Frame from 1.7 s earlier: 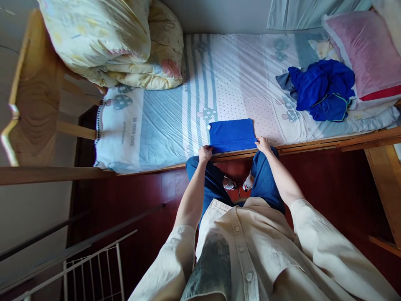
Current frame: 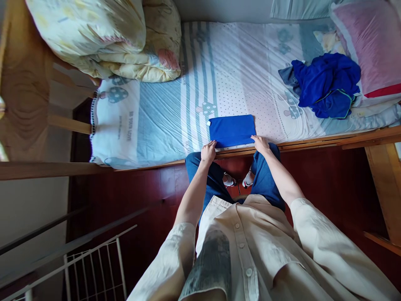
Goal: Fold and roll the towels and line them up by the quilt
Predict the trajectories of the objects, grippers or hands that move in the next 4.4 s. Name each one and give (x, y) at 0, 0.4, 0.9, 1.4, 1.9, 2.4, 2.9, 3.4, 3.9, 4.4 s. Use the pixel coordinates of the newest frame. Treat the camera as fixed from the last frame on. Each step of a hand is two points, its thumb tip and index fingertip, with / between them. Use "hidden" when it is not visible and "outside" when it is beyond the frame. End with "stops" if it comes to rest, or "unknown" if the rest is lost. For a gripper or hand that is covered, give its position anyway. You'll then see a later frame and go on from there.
left hand: (212, 149)/(218, 141) (209, 148)/(212, 143) (209, 144)/(209, 142) (207, 144)/(207, 140) (207, 145)/(205, 140) (207, 146)/(208, 140) (209, 145)/(210, 139) (213, 150)/(215, 139) (211, 146)/(216, 137) (206, 147)/(211, 141)
right hand: (254, 142)/(248, 137) (255, 142)/(251, 137) (254, 140)/(254, 135) (255, 139)/(255, 133) (255, 140)/(254, 138) (254, 140)/(252, 137) (254, 140)/(251, 138) (250, 145)/(246, 137) stops

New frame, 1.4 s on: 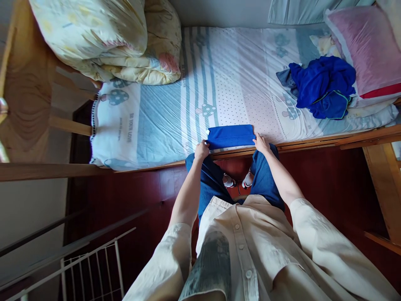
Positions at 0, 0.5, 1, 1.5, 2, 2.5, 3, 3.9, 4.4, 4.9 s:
left hand: (207, 145)/(207, 141) (207, 146)/(205, 141) (207, 146)/(207, 141) (208, 145)/(210, 140) (213, 150)/(215, 140) (210, 147)/(216, 138) (206, 148)/(211, 142) (207, 138)/(206, 143) (205, 138)/(205, 144) (204, 139)/(204, 138)
right hand: (254, 139)/(254, 134) (254, 140)/(253, 139) (253, 140)/(251, 138) (253, 140)/(251, 139) (249, 146)/(246, 138) (253, 141)/(246, 135) (252, 141)/(247, 137) (249, 133)/(251, 137) (249, 134)/(253, 138) (249, 133)/(251, 129)

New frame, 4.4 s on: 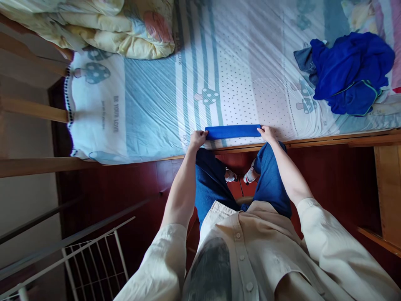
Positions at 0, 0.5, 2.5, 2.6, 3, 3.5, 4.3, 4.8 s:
small blue towel: (233, 131) (232, 131) (110, 27) (92, 17) (100, 24) (103, 25) (123, 42) (123, 42)
left hand: (206, 131)/(206, 137) (206, 132)/(205, 130) (167, 83)/(154, 76) unknown
right hand: (257, 128)/(260, 133) (257, 128)/(259, 122) (82, 17)/(106, 9) (64, 8)/outside (65, 8)/outside (80, 21)/(100, 3) (315, 110)/(318, 107) (310, 102)/(313, 97)

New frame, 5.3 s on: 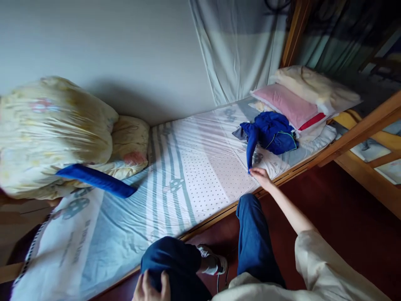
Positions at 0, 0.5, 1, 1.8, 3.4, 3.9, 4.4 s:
long blue towel: (252, 144) (226, 214) (216, 241) outside (151, 277) (146, 295) (147, 265)
right hand: (249, 171)/(250, 170) (217, 293)/(216, 275) (209, 287)/(203, 287) outside (286, 225)/(295, 224) (290, 197)/(290, 197) (294, 176)/(290, 177)

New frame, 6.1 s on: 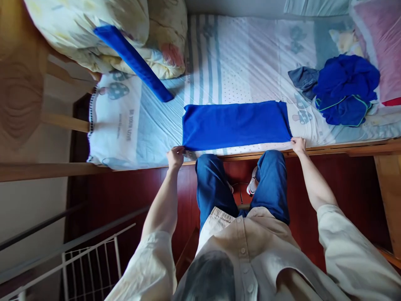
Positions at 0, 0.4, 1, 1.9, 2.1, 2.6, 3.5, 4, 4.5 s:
left hand: (181, 149)/(185, 148) (182, 150)/(186, 151) (195, 136)/(198, 130) (219, 142)/(217, 130) (220, 142)/(217, 130) (220, 143)/(217, 131) (221, 140)/(218, 131) (219, 138)/(218, 130) (238, 128)/(242, 123)
right hand: (291, 141)/(288, 140) (295, 143)/(291, 141) (273, 133)/(271, 126) (230, 135)/(224, 130) (248, 131)/(245, 124) (280, 127)/(282, 120) (231, 134)/(235, 125) (233, 134)/(235, 125) (237, 134)/(236, 127)

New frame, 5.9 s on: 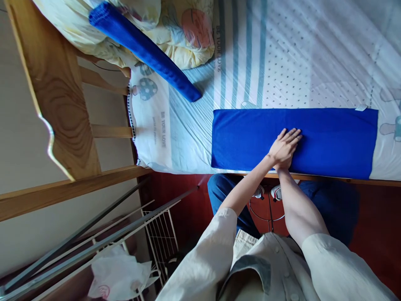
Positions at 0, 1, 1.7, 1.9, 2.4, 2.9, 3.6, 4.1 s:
left hand: (296, 146)/(304, 137) (273, 150)/(273, 140) (270, 152)/(271, 138) (269, 152)/(271, 139) (270, 152)/(272, 138) (270, 152)/(271, 138) (270, 152)/(270, 138) (231, 151)/(223, 140)
right hand: (273, 145)/(276, 135) (275, 147)/(276, 135) (278, 144)/(279, 130) (299, 135)/(301, 121) (345, 117)/(351, 102) (354, 124)/(361, 109) (352, 154)/(355, 140) (359, 155)/(366, 140)

